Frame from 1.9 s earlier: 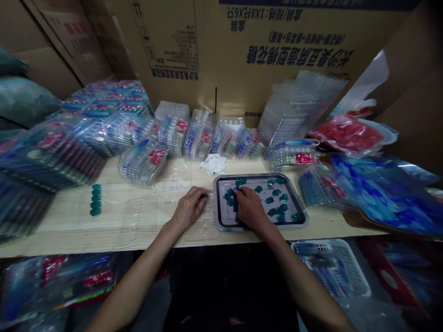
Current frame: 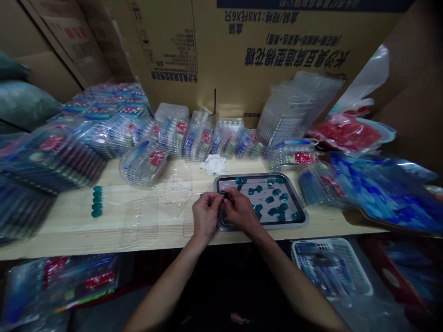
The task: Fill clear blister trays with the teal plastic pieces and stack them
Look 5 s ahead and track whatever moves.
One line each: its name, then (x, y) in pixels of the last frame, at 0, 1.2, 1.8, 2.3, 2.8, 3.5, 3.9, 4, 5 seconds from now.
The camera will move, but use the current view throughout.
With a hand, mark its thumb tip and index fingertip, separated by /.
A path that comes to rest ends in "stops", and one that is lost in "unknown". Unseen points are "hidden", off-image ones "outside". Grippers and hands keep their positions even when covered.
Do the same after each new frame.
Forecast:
teal plastic piece: (224, 196) (215, 212) (209, 206) (204, 202) hidden hidden hidden hidden (201, 204)
teal plastic piece: hidden hidden hidden (228, 197) (227, 195) (229, 198) (227, 199) (227, 199) (191, 208)
left hand: (223, 196)/(222, 197) (216, 210)/(213, 206) (205, 203)/(209, 203) (205, 204)/(209, 198) (228, 194)/(227, 189) (233, 199)/(228, 201) (231, 201)/(228, 201) (230, 201)/(227, 201) (191, 206)/(192, 202)
right hand: (225, 201)/(220, 194) (214, 216)/(218, 216) (210, 243)/(198, 234) (211, 241)/(199, 234) (236, 220)/(225, 208) (233, 206)/(229, 202) (232, 208)/(227, 204) (232, 208)/(229, 205) (216, 239)/(201, 231)

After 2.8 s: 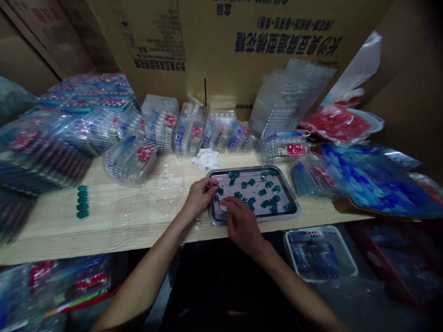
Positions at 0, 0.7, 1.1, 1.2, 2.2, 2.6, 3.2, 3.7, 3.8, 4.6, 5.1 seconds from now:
teal plastic piece: (219, 191) (220, 194) (218, 196) (218, 196) (180, 206) (192, 208) stops
teal plastic piece: hidden hidden hidden hidden hidden hidden hidden (237, 189) (234, 192) (221, 197) (191, 213)
left hand: (220, 190)/(219, 185) (225, 195)/(220, 197) (222, 197)/(220, 196) (221, 197)/(218, 197) (182, 204)/(183, 199) (195, 210)/(199, 211) (195, 193)/(199, 194) (235, 189)/(232, 186) (236, 190)/(231, 186) (221, 198)/(219, 192) (188, 212)/(192, 209)
right hand: (228, 215)/(216, 204) (225, 201)/(221, 198) (224, 204)/(219, 200) (224, 203)/(221, 201) (208, 236)/(193, 228) (206, 236)/(192, 228) (239, 198)/(229, 188) (238, 193)/(235, 186) (235, 197)/(231, 188) (226, 203)/(219, 198) (207, 243)/(199, 241)

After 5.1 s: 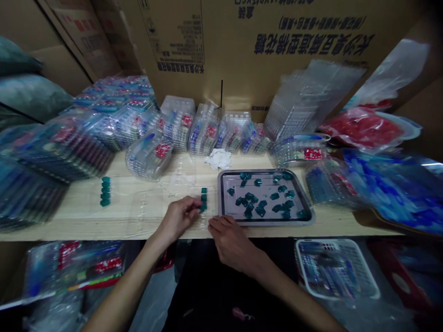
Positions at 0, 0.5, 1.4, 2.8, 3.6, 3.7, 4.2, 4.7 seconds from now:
clear blister tray: (195, 206) (195, 205) (194, 200) (192, 201) (187, 200) (186, 201) (164, 217) (180, 210)
clear blister tray: (146, 209) (146, 209) (146, 209) (146, 209) (141, 214) (140, 215) (155, 212) (172, 210)
teal plastic piece: (204, 191) (204, 191) (204, 191) (204, 191) (193, 189) (192, 191) (173, 215) (184, 196)
teal plastic piece: (204, 197) (204, 197) (204, 197) (204, 197) (196, 195) (195, 197) (176, 220) (192, 201)
teal plastic piece: (204, 204) (204, 204) (204, 204) (204, 204) (197, 201) (196, 202) (178, 228) (196, 206)
teal plastic piece: (202, 208) (205, 211) hidden (202, 204) (203, 206) (203, 206) (188, 231) (208, 207)
teal plastic piece: hidden hidden (239, 192) (205, 211) (202, 212) (201, 211) (185, 238) (209, 213)
left hand: (199, 208)/(204, 205) (199, 217)/(208, 217) (234, 194)/(233, 190) (205, 214)/(213, 217) (134, 211)/(121, 206) (131, 209)/(124, 207) (55, 230)/(53, 230) (159, 207)/(159, 208)
right hand: (216, 239)/(209, 236) (217, 235)/(210, 234) (246, 196)/(244, 195) (217, 229)/(207, 225) (212, 221)/(204, 223) (210, 218)/(203, 221) (199, 241)/(190, 249) (216, 222)/(213, 222)

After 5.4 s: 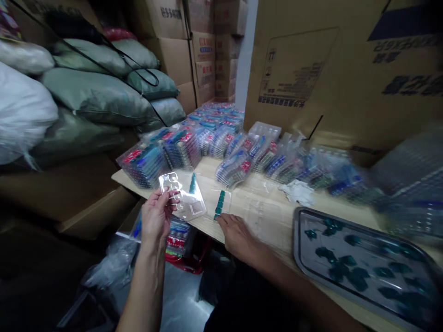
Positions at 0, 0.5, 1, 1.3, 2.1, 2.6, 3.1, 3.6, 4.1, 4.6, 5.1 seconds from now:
clear blister tray: (211, 202) (216, 199) (220, 197) stops
clear blister tray: (183, 195) (264, 170) (279, 217) (287, 221) (280, 234) (261, 246) (262, 247) (264, 247) (270, 236) (272, 230) (272, 230)
teal plastic piece: hidden hidden hidden (385, 234) (313, 216) (287, 222) (296, 227) (295, 228) (307, 221) (314, 225) (314, 225)
left hand: (173, 191)/(169, 189) (265, 199)/(259, 175) (282, 233)/(283, 227) (303, 225)/(302, 220) (288, 217)/(280, 211) (268, 220)/(268, 218) (274, 225)/(278, 228) (272, 225)/(274, 228) (278, 218)/(283, 209) (313, 235)/(320, 238) (333, 233)/(331, 230)
right hand: (230, 234)/(218, 226) (276, 243)/(267, 222) (341, 228)/(333, 217) (356, 237)/(349, 230) (295, 248)/(288, 231) (284, 278)/(268, 259) (284, 271)/(272, 261) (286, 272)/(272, 261) (323, 237)/(319, 228) (331, 238)/(324, 227) (327, 231)/(325, 232)

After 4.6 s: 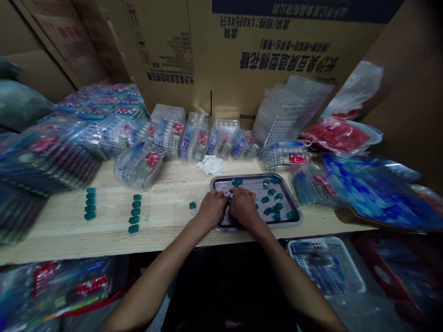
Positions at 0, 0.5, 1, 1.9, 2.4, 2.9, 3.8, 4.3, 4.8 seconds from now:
clear blister tray: (183, 221) (183, 221) (183, 221) (187, 226) (191, 223) (190, 225) (192, 225) (195, 224) (178, 221)
teal plastic piece: (192, 205) (192, 205) (192, 205) (192, 205) hidden hidden (198, 212) (201, 213) (182, 212)
teal plastic piece: (228, 196) (226, 197) (221, 198) (193, 207) hidden hidden (197, 205) (199, 207) (181, 206)
teal plastic piece: hidden hidden hidden hidden hidden hidden (219, 208) (213, 212) (205, 212)
left hand: (223, 204)/(228, 204) (226, 200)/(227, 197) (221, 200)/(220, 198) (193, 215)/(199, 213) (206, 206)/(206, 198) (209, 206)/(207, 202) (200, 221)/(206, 218) (205, 226)/(209, 222) (185, 225)/(190, 220)
right hand: (234, 200)/(230, 193) (226, 198)/(226, 199) (222, 202)/(223, 201) (247, 208)/(244, 205) (231, 201)/(227, 196) (216, 213)/(206, 198) (221, 213)/(216, 208) (214, 215)/(212, 216) (206, 212)/(207, 218)

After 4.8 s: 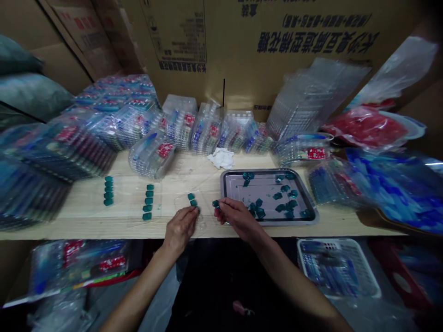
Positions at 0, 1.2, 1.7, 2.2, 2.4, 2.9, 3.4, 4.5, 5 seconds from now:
clear blister tray: (189, 211) (187, 213) (195, 215) (195, 207) stops
teal plastic piece: (193, 203) (193, 202) (199, 204) (200, 198) (203, 196) (207, 196) (204, 196) stops
teal plastic piece: (191, 196) (191, 197) (195, 198) (198, 192) (201, 189) (207, 189) (202, 190) stops
teal plastic piece: (216, 204) (196, 210) (204, 209) (203, 204) (204, 201) (208, 202) (204, 203) hidden hidden
teal plastic piece: hidden hidden (259, 194) (207, 213) (207, 212) (209, 209) (207, 210) hidden hidden
teal plastic piece: hidden hidden hidden hidden hidden hidden hidden (234, 196) (224, 196)
left hand: (195, 215)/(200, 211) (195, 209)/(194, 202) (202, 219)/(209, 216) (206, 215)/(209, 212) (206, 211)/(211, 210) (209, 210)/(210, 209) (204, 217)/(209, 213) (235, 199)/(232, 193) (225, 196)/(222, 192)
right hand: (217, 204)/(217, 210) (207, 211)/(203, 206) (261, 191)/(254, 190) (218, 255)/(203, 237) (214, 252)/(198, 234) (214, 253)/(198, 237) (214, 252)/(199, 240) (236, 202)/(234, 195) (230, 201)/(226, 198)

